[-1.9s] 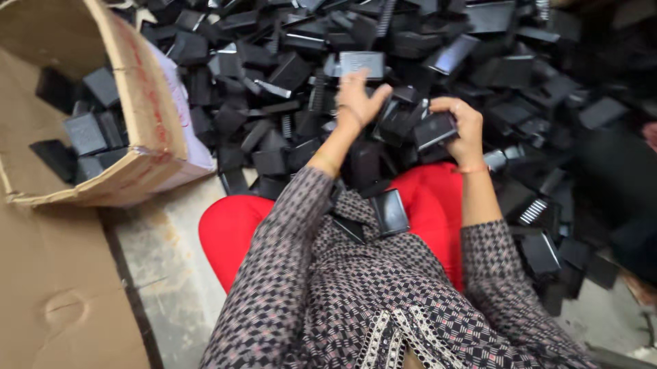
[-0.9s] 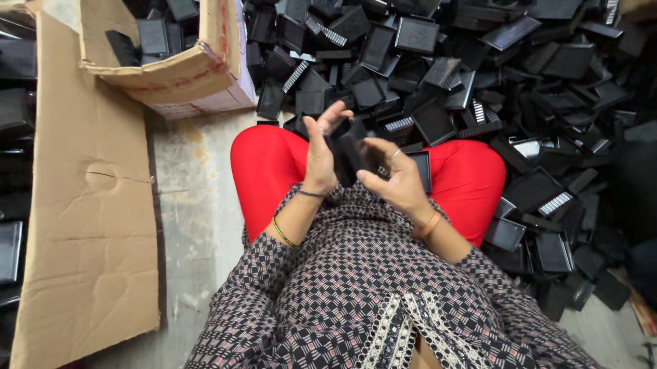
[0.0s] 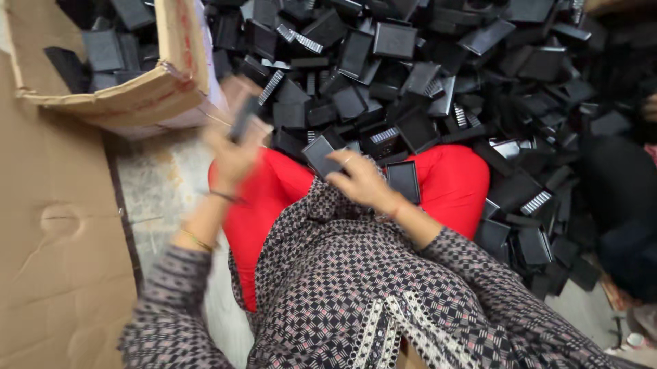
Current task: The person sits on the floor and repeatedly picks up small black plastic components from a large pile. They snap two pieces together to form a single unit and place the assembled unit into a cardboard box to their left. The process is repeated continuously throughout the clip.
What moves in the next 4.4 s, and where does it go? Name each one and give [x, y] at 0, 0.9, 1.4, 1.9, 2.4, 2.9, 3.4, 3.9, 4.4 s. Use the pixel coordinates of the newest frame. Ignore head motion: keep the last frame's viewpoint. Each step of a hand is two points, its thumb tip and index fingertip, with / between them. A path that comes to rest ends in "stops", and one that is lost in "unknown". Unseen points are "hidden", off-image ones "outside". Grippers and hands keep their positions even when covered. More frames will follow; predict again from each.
black plastic case base: [323, 158] [272, 150] [332, 190] [318, 163] [323, 168] [268, 138] hidden hidden hidden
black plastic case lid: hidden [316, 114] [333, 148] [329, 146] [327, 166] [268, 138] hidden hidden hidden
black plastic case base: hidden hidden hidden hidden hidden hidden [346, 150] [291, 177] [288, 188]
left hand: [254, 121]/[248, 91] [276, 139]/[271, 128] [323, 153]/[335, 154] [283, 128]/[305, 116] [281, 138]/[308, 129] [263, 129]/[238, 140] [308, 120]/[294, 105] [292, 157]/[290, 142] [289, 164]/[294, 156]
right hand: [331, 178]/[333, 159] [326, 132]/[312, 117] [363, 159]/[365, 155] [331, 162]/[335, 136] [327, 191]/[328, 160] [337, 165]/[332, 153] [362, 134]/[366, 133] [357, 213]/[362, 208] [444, 103]/[453, 90]

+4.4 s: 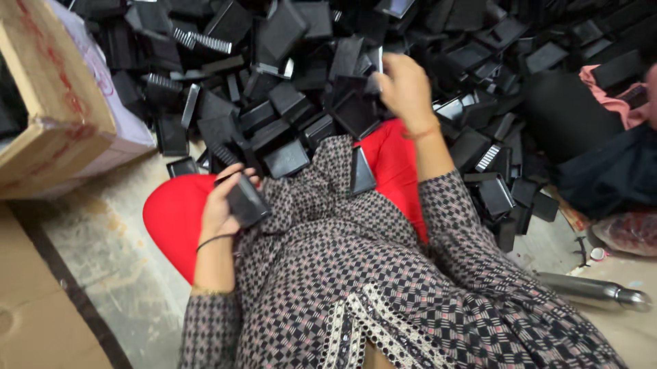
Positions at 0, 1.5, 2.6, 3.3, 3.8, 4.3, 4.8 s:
black plastic case base: [244, 200] [290, 128] [257, 131] [127, 122] [1, 113] stops
black plastic case lid: [376, 70] [294, 111] [256, 129] [126, 121] [1, 113] stops
black plastic case base: hidden hidden hidden hidden [259, 123] [275, 169] [278, 133]
black plastic case lid: hidden hidden hidden hidden hidden [328, 116] [290, 112]
left hand: [236, 176]/[240, 166] [281, 96]/[295, 92] [257, 127]/[242, 104] [263, 119]/[241, 100] [254, 102]/[235, 93] [273, 130]/[274, 120] [241, 102]/[260, 93]
right hand: [377, 75]/[381, 59] [307, 136]/[297, 104] [281, 136]/[273, 124] [324, 88]/[338, 88] [301, 147]/[307, 141] [327, 98]/[322, 98] [288, 136]/[288, 98]

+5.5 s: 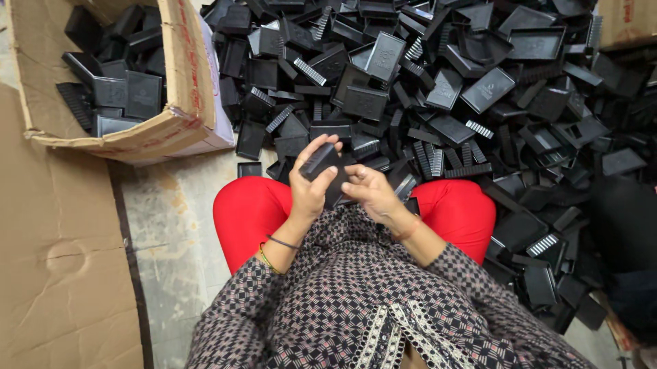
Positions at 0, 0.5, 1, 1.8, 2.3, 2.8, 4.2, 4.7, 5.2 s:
black plastic case base: [324, 171] [109, 62] [142, 96] [142, 96] [142, 96] [142, 96] [142, 96] [142, 96] hidden
black plastic case lid: [324, 169] [109, 62] [142, 96] [142, 96] [142, 96] [142, 96] [142, 96] [142, 96] hidden
black plastic case base: hidden hidden [322, 171] [324, 202] [322, 200] [334, 200] [330, 167] [234, 119] [144, 89]
black plastic case lid: hidden hidden hidden hidden hidden hidden [332, 169] [234, 119] [144, 89]
left hand: [334, 168]/[327, 136] [226, 48]/[137, 12] [330, 161]/[316, 137] [322, 174]/[324, 169] [321, 172]/[323, 168] [337, 174]/[334, 169] [333, 159]/[330, 129] [249, 127]/[214, 120] [336, 155]/[335, 151]
right hand: [343, 183]/[337, 168] [390, 125]/[401, 127] [388, 131]/[390, 117] [378, 89]/[376, 76] [377, 97]/[381, 85] [376, 95]/[384, 92] [363, 178]/[354, 163] [358, 155]/[362, 144] [376, 153]/[376, 136]

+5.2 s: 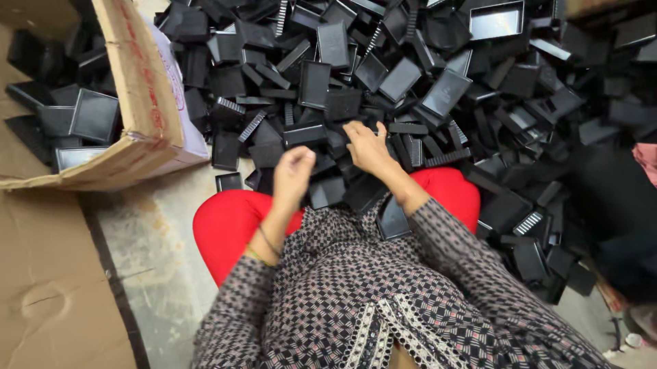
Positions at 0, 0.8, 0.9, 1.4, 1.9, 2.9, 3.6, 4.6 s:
black plastic case base: hidden [240, 200] [239, 203] [311, 149] [317, 170] [72, 100] hidden hidden
black plastic case lid: hidden hidden hidden [343, 139] [322, 165] [72, 100] hidden hidden
black plastic case base: hidden hidden hidden hidden hidden [337, 132] [316, 181] [327, 155]
left hand: [312, 155]/[310, 150] [227, 196]/[219, 174] [229, 199]/[218, 181] [337, 136]/[342, 132] [270, 136]/[306, 127] [214, 86]/[160, 70] [305, 158]/[304, 149] [301, 125]/[321, 112]
right hand: [352, 147]/[350, 130] [246, 107]/[245, 98] [259, 112]/[260, 105] [357, 139]/[365, 112] [328, 189]/[329, 153] [329, 150]/[349, 132] [397, 60]/[402, 33] [332, 180]/[337, 143]

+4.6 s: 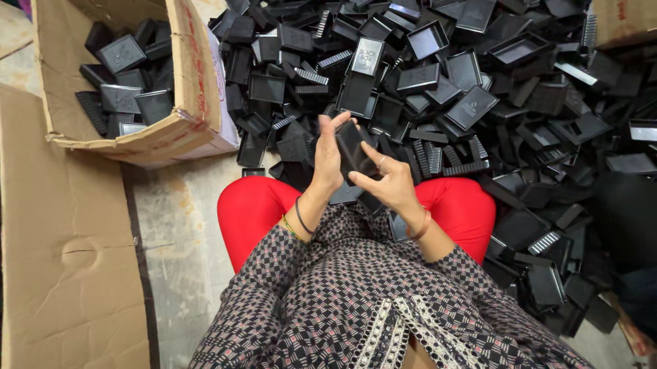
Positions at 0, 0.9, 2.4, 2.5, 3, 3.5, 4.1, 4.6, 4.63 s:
black plastic case base: [350, 154] [131, 76] hidden hidden hidden hidden hidden hidden hidden
black plastic case lid: [356, 151] [131, 76] hidden hidden hidden hidden hidden hidden hidden
black plastic case base: hidden hidden [346, 155] [346, 157] [326, 159] [243, 113] [123, 48] stops
black plastic case lid: hidden hidden [359, 158] [358, 158] [328, 159] [244, 113] [123, 48] stops
black plastic case base: hidden hidden hidden hidden hidden [426, 89] [326, 144] [299, 184] [303, 182]
left hand: [330, 124]/[349, 115] [210, 58]/[130, 26] [322, 126]/[346, 117] [337, 133]/[346, 119] [340, 158]/[330, 127] [198, 56]/[113, 19] [320, 121]/[321, 95] [296, 161]/[297, 150] [302, 159]/[303, 149]
right hand: [352, 177]/[361, 144] [403, 98]/[405, 99] [354, 181]/[361, 151] [350, 183]/[356, 152] [344, 174]/[336, 165] [418, 100]/[436, 79] [448, 85]/[445, 81] [456, 91]/[459, 85] [453, 97]/[454, 90]

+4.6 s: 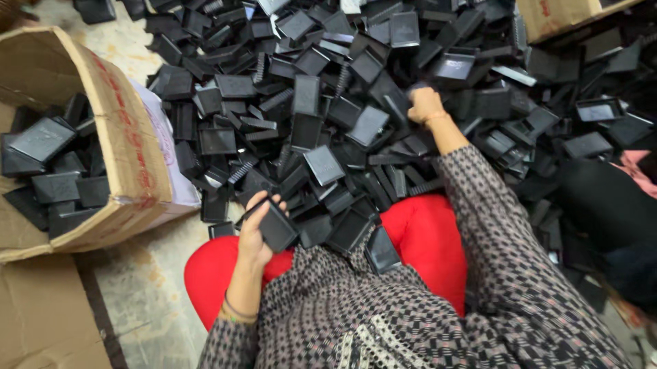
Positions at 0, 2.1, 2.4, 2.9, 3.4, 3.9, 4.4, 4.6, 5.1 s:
black plastic case base: [273, 225] hidden [76, 204] stops
black plastic case base: hidden [311, 232] [315, 225] [280, 228] [308, 250] [303, 224] [285, 225] [115, 157] hidden
black plastic case lid: hidden hidden hidden hidden [308, 189] [305, 219] [284, 223] [114, 159] hidden
black plastic case base: hidden hidden hidden hidden hidden hidden hidden [289, 175] [272, 236]
left hand: [266, 205]/[266, 193] [232, 155]/[189, 142] [296, 219]/[278, 208] [280, 219]/[261, 205] [270, 215]/[295, 213] [256, 204]/[290, 186] [277, 209]/[257, 211] [133, 160]/[64, 171] [264, 212]/[239, 199]
right hand: [406, 108]/[406, 101] [338, 239]/[332, 225] [330, 230]/[333, 227] [314, 216]/[316, 212] [328, 204]/[324, 189] [313, 247]/[311, 221] [303, 235]/[299, 209] [301, 183]/[289, 165] [295, 245]/[287, 232]

